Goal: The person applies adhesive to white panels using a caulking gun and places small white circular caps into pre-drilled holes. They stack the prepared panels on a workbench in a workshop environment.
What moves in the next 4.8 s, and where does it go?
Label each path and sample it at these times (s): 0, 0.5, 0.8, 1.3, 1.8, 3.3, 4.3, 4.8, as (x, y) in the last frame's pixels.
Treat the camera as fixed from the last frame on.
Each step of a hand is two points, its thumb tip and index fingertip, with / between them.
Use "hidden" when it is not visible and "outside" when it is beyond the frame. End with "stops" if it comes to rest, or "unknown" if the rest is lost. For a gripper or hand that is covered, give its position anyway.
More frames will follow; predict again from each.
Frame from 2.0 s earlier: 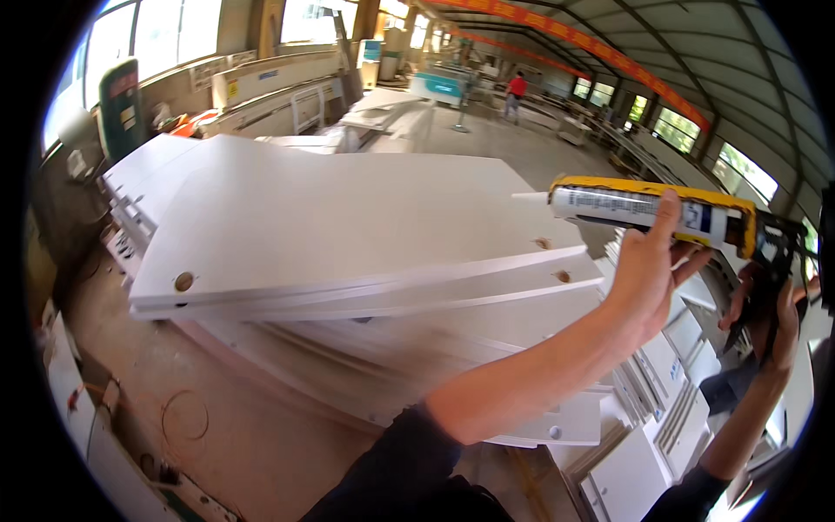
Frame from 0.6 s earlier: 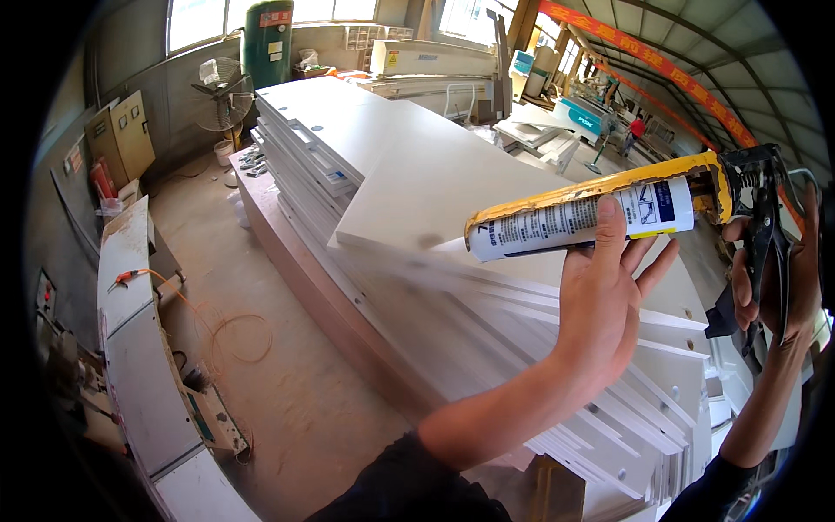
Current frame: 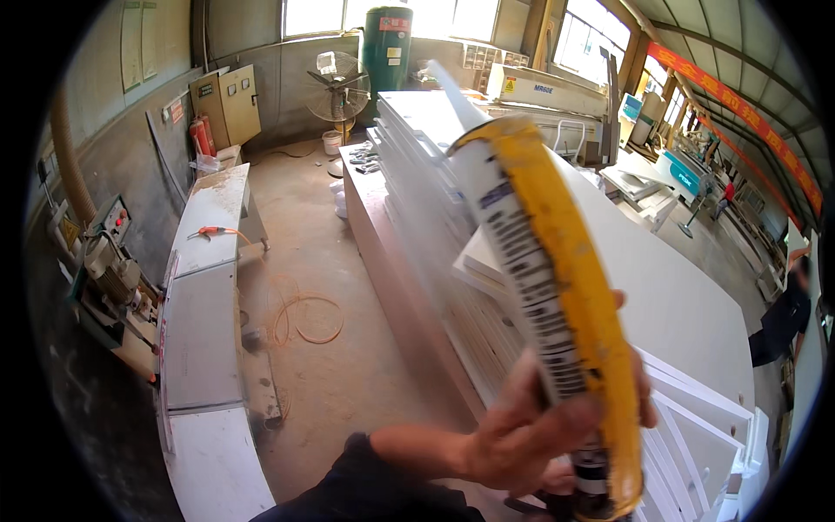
yellow caulking gun: (574, 339) (337, 276) (388, 177) (517, 149) stops
handful of white round caps: hidden hidden hidden hidden hidden hidden (377, 213) (374, 193)
left hand: (576, 380)/(613, 300) (324, 256)/(342, 260) (372, 172)/(375, 164) (362, 193)/(365, 191) (379, 181)/(380, 185) (323, 167)/(326, 169) (322, 168)/(326, 170) (320, 175)/(325, 175)
right hand: (513, 462)/(509, 420) (324, 323)/(351, 303) (377, 200)/(399, 182) (509, 153)/(526, 150) unknown

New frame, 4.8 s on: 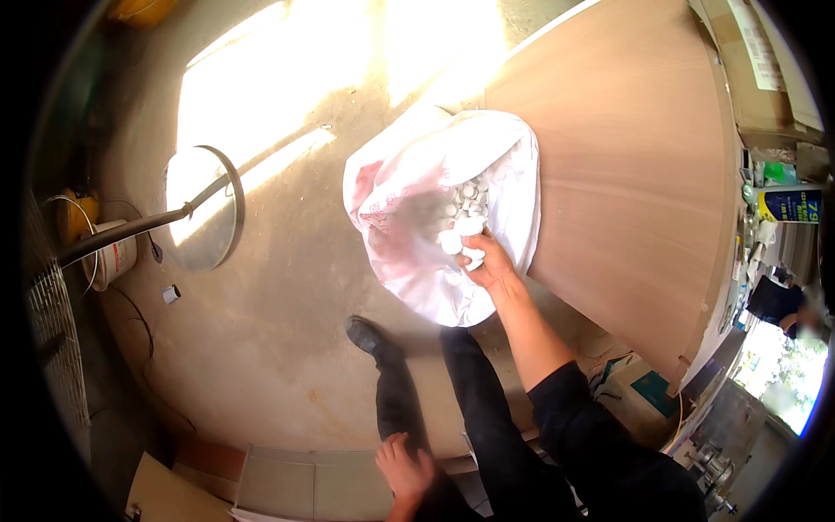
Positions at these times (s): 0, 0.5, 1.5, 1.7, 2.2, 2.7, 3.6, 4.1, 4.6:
handful of white round caps: (463, 240) (491, 445) (679, 427) (698, 411) (727, 384) (754, 342) (800, 248) stops
left hand: (421, 453)/(404, 437) (425, 427)/(414, 411) (647, 354)/(637, 334) (668, 334)/(663, 318) (726, 326)/(721, 320) (745, 309)/(741, 303) (760, 260)/(758, 257) (760, 272)/(758, 270) (765, 266)/(763, 263)
right hand: (463, 243)/(461, 220) (500, 459)/(486, 437) (675, 430)/(680, 416) (694, 414)/(698, 402) (728, 388)/(726, 383) (754, 342)/(754, 337) (797, 245)/(797, 242) stops

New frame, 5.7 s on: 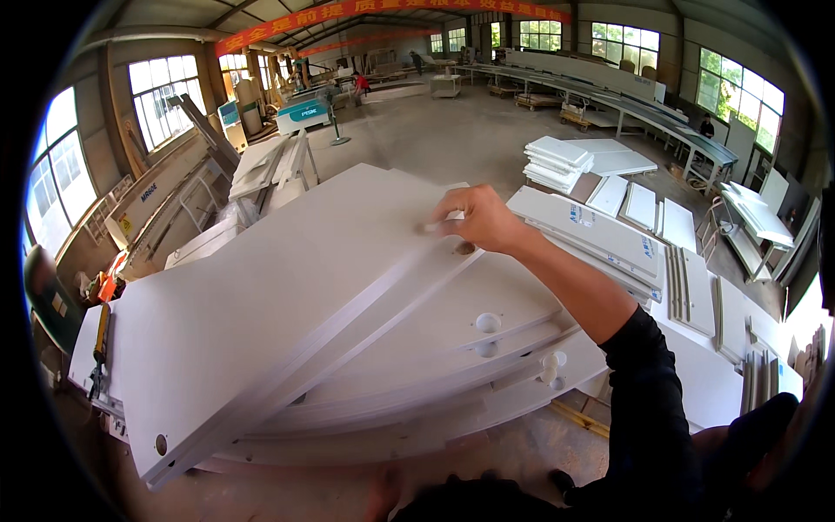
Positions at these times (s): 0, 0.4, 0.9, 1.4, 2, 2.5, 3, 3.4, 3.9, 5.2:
white round cap: hidden hidden hidden hidden hidden hidden hidden (594, 249) (251, 412) (207, 440)
left hand: (401, 477)/(394, 472) (395, 484)/(390, 479) (399, 477)/(396, 473) (406, 477)/(402, 474) (410, 483)/(405, 477) (402, 496)/(398, 491) (423, 477)/(416, 471) (391, 496)/(385, 490) (360, 486)/(358, 480) (248, 485)/(251, 482)
right hand: (444, 232)/(438, 223) (445, 234)/(426, 230) (469, 242)/(431, 231) (465, 228)/(432, 226) (466, 233)/(434, 228) (617, 335)/(614, 330) (569, 357)/(576, 343) (574, 277)/(578, 256) (176, 445)/(163, 443) (452, 242)/(443, 223)

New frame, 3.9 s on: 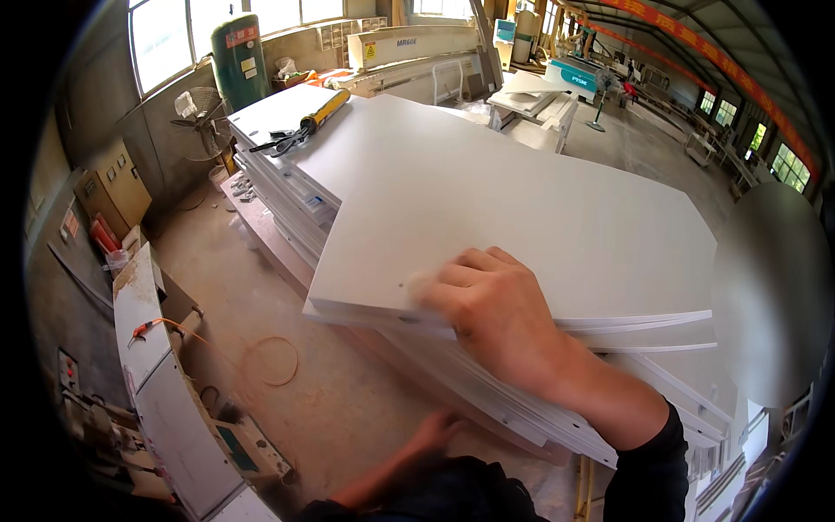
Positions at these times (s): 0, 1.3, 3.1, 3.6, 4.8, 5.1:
white panel with drilled holes: (522, 215) (522, 215) (642, 245) (693, 305) hidden hidden
white round cap: (420, 287) (349, 272) hidden hidden hidden (735, 438)
left hand: (463, 424)/(461, 417) (347, 335)/(348, 333) unknown
right hand: (460, 311)/(436, 295) (726, 326)/(728, 307) (711, 288)/(721, 301) (725, 342)/(721, 357) unknown

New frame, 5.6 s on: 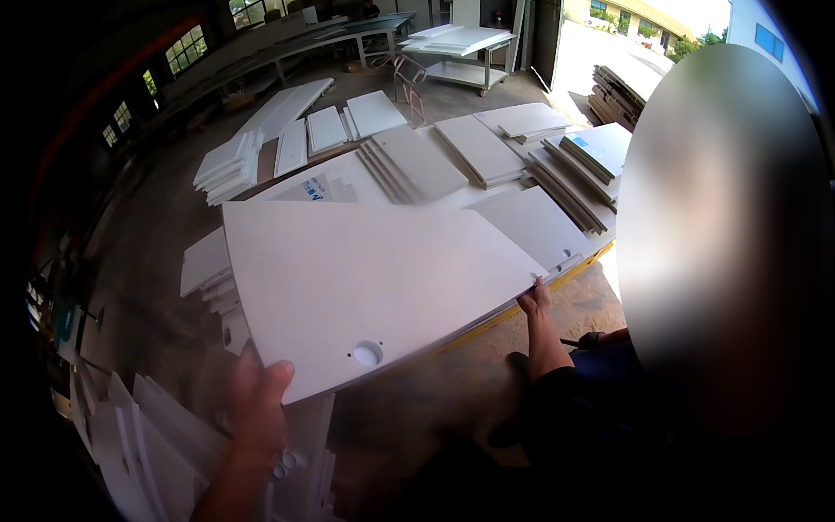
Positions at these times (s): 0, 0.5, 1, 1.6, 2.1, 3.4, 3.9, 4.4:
white panel with drilled holes: (378, 281) (449, 260) (468, 259) (443, 267) stops
white round cap: (536, 277) (568, 241) (563, 241) hidden hidden hidden hidden hidden
white round cap: (368, 352) (452, 324) (438, 326) (437, 321) (437, 321) (437, 321) (437, 321) hidden
left hand: (283, 367)/(284, 333) (405, 334)/(396, 321) (407, 349)/(392, 334) (385, 509)/(377, 502) outside unknown
right hand: (539, 274)/(527, 265) (549, 261)/(543, 258) (479, 309)/(511, 292) (436, 332)/(458, 306) (390, 435)/(394, 413) (387, 420)/(385, 407) (350, 396)/(346, 379) (345, 402)/(338, 393)

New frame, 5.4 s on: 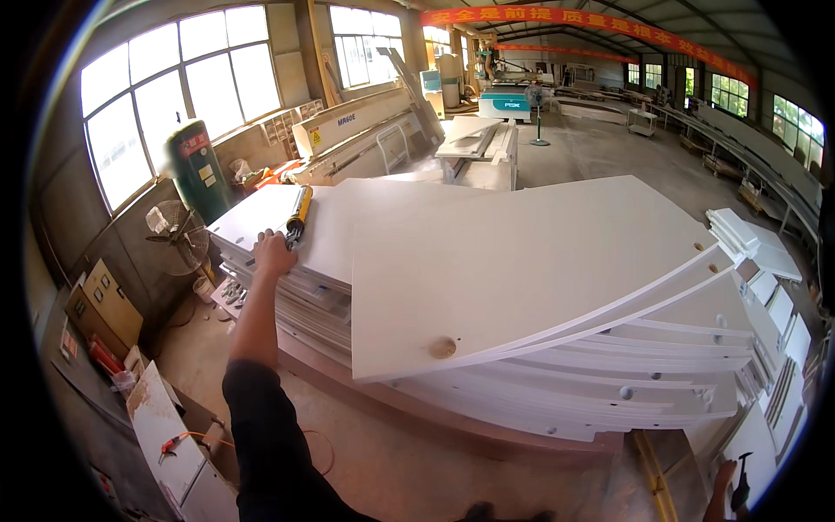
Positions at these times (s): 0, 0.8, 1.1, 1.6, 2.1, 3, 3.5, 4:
yellow caulking gun: (298, 219) (272, 249) (249, 383) outside outside (687, 362) (657, 287) (649, 251)
left hand: (290, 252)/(278, 245) (263, 253)/(269, 258) (272, 428)/(283, 360) outside/(505, 508) (605, 517)/(595, 495) (601, 395)/(638, 344) (510, 340)/(556, 308) (482, 334)/(535, 301)
right hand: outside (552, 500)/(559, 485) outside/(458, 493) (500, 486)/(474, 513) (582, 499)/(586, 498) unknown

